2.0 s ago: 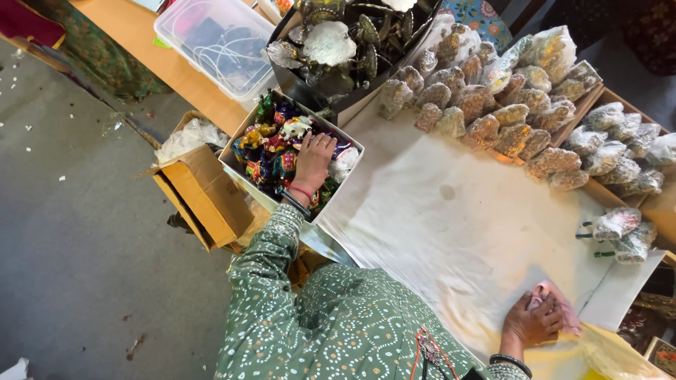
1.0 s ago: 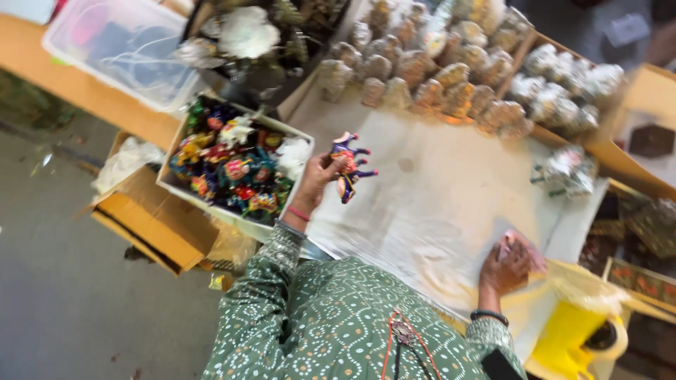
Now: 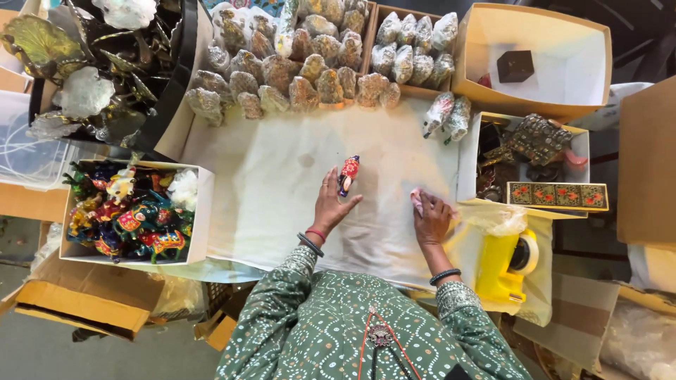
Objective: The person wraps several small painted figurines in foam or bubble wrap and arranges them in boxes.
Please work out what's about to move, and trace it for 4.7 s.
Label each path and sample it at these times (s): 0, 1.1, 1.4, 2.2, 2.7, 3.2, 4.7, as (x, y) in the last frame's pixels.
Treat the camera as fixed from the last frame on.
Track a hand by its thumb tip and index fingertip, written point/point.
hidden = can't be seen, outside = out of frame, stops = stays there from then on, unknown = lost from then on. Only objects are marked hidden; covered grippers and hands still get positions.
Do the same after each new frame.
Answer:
purple painted camel figurine: (349, 173) (345, 185) (347, 184) (350, 175) (352, 176) (344, 170) (354, 189)
pink cloth: (425, 202) (344, 156) (357, 158) (373, 176) (359, 192) (346, 187) (358, 189)
left hand: (361, 197)/(335, 166) (353, 188)/(344, 172) (353, 189)/(345, 172) (354, 187)/(345, 170) (349, 191)/(345, 169) (336, 173)/(339, 165) (348, 196)/(343, 189)
right hand: (416, 205)/(420, 192) (343, 150)/(346, 155) (356, 163)/(362, 154) (372, 182)/(377, 175) (354, 201)/(358, 192) (339, 203)/(344, 184) (352, 205)/(356, 185)

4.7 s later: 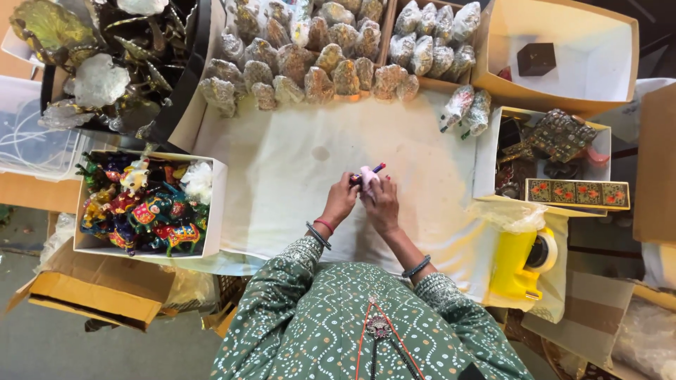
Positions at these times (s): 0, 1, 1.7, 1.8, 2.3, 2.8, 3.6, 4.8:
pink cloth: (369, 176) (380, 183) (370, 206) (370, 208) (387, 178) (408, 179) (379, 186) (369, 191)
left hand: (357, 184)/(353, 176) (361, 182)/(354, 175) (371, 188)/(369, 176) (366, 186)/(366, 175) (369, 199)/(369, 182) (359, 179)/(360, 157) (363, 206)/(356, 177) (363, 211)/(358, 182)
right hand: (362, 193)/(367, 173) (366, 198)/(383, 177) (356, 211)/(364, 202) (361, 215)/(365, 207) (378, 184)/(379, 182) (408, 174)/(411, 171) (374, 201)/(370, 184) (371, 205)/(371, 189)

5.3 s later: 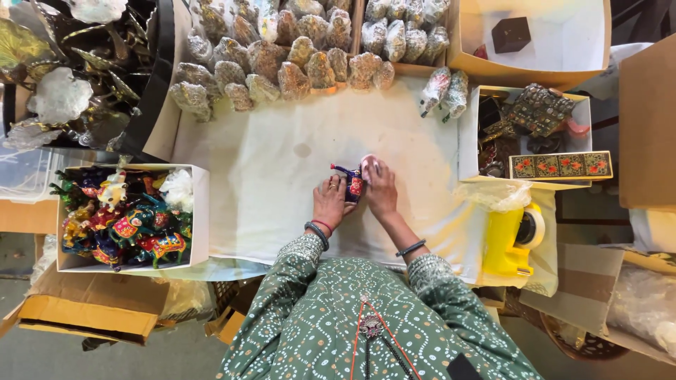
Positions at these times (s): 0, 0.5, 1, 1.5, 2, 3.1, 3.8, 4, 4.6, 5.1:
purple painted camel figurine: (353, 184) (359, 176) (369, 189) (359, 171) (376, 166) (358, 167) (350, 165) (343, 165) (353, 175) (352, 174)
pink cloth: (369, 164) (393, 195) (380, 152) (378, 176) (388, 178) (399, 170) (375, 162) (369, 170) (377, 194) (353, 206)
left hand: (355, 207)/(342, 176) (363, 193)/(351, 174) (372, 201)/(371, 194) (349, 178)/(362, 179) (359, 179)/(364, 164) (346, 167)/(345, 159) (338, 167)/(336, 158) (333, 167)/(330, 161) (340, 165)/(340, 159) (343, 174)/(349, 157)
right hand: (368, 179)/(368, 162) (393, 195)/(392, 189) (379, 151)/(379, 146) (373, 176)/(380, 181) (371, 180)/(383, 164) (393, 170)/(399, 161) (368, 170)/(377, 166) (362, 177)/(370, 174) (376, 186)/(374, 174) (352, 217)/(360, 206)

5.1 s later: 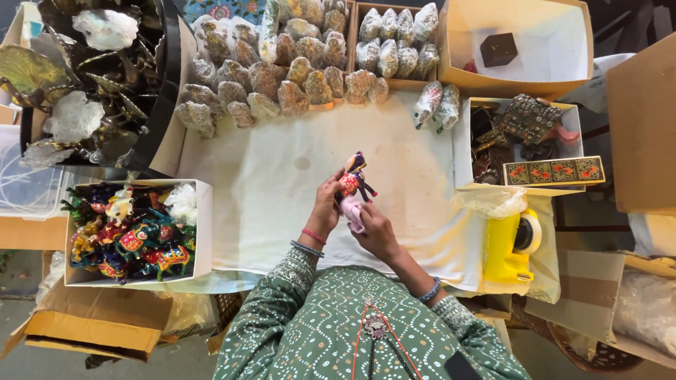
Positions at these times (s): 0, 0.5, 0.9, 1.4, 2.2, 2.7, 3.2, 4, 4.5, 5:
purple painted camel figurine: (352, 182) (353, 195) (346, 189) (352, 196) (341, 187) (352, 186) (351, 184) (349, 182) (349, 186) (356, 192)
pink cloth: (353, 212) (367, 178) (373, 185) (375, 171) (386, 195) (382, 224) (369, 186) (409, 187) (364, 207) (365, 208)
left hand: (343, 182)/(349, 165) (341, 177)/(354, 174) (332, 175)/(345, 174) (340, 177)/(352, 190) (323, 171)/(335, 183) (347, 181)/(353, 179) (352, 182)/(352, 169) (336, 175)/(349, 178) (336, 173)/(352, 175) (347, 178)/(357, 191)
right hand: (353, 223)/(360, 211) (369, 185)/(374, 173) (377, 192)/(377, 183) (366, 178)/(365, 172) (386, 191)/(385, 194) (380, 195)/(376, 203) (363, 193)/(374, 182) (431, 172)/(418, 166) (364, 203)/(361, 193) (363, 212)/(359, 205)

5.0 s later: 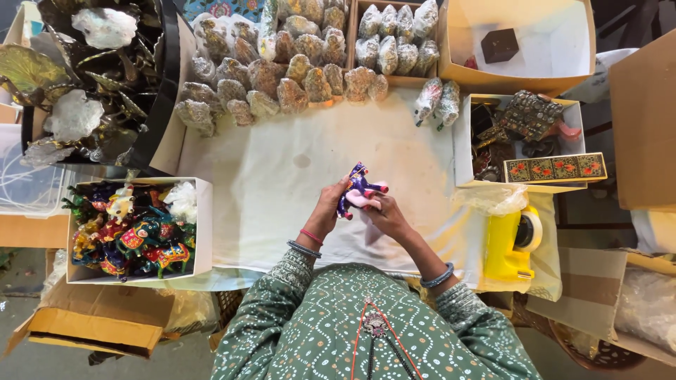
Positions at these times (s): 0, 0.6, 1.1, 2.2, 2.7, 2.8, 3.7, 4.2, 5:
purple painted camel figurine: (355, 190) (344, 178) (334, 178) (341, 191) (340, 193) (346, 196) (372, 200) (379, 201) (353, 179)
pink cloth: (364, 206) (359, 206) (364, 212) (365, 178) (376, 205) (380, 187) (399, 171) (394, 169) (400, 181)
left hand: (346, 176)/(357, 189) (328, 168)/(346, 168) (321, 167)/(343, 173) (335, 177)/(355, 187) (333, 172)/(355, 186) (339, 175)/(359, 189) (362, 184)/(371, 177) (373, 208)/(373, 199) (348, 188)/(347, 171)
right hand: (363, 210)/(358, 203) (360, 206)/(356, 200) (363, 214)/(357, 211) (370, 194)/(368, 181) (375, 204)/(370, 199) (383, 191)/(381, 179) (401, 156)/(393, 163) (388, 160)/(385, 160) (407, 174)/(409, 167)

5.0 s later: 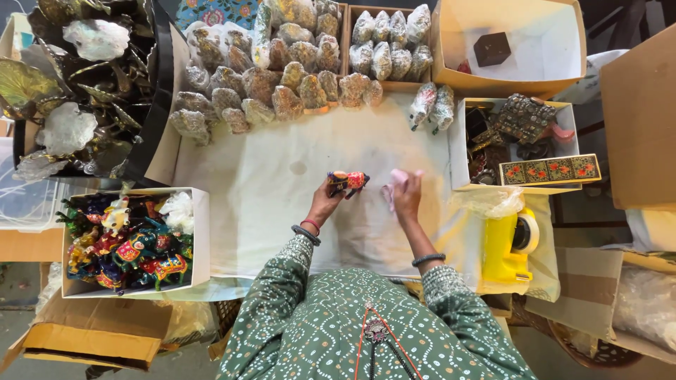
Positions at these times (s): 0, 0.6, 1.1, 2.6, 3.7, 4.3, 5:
purple painted camel figurine: (350, 183) (343, 193) (342, 197) (354, 193) (355, 183) (364, 177) (349, 181)
pink cloth: (397, 185) (368, 176) (351, 172) (363, 205) (373, 171) (335, 188) (363, 178)
left hand: (345, 191)/(344, 175) (347, 202)/(344, 185) (348, 202)/(345, 184) (351, 202)/(348, 190) (353, 192)/(349, 180) stops
right hand: (403, 177)/(406, 170) (365, 183)/(376, 177) (349, 164)/(348, 163) (361, 202)/(367, 191) (364, 164)/(367, 161) (336, 196)/(332, 186) (368, 184)/(358, 168)

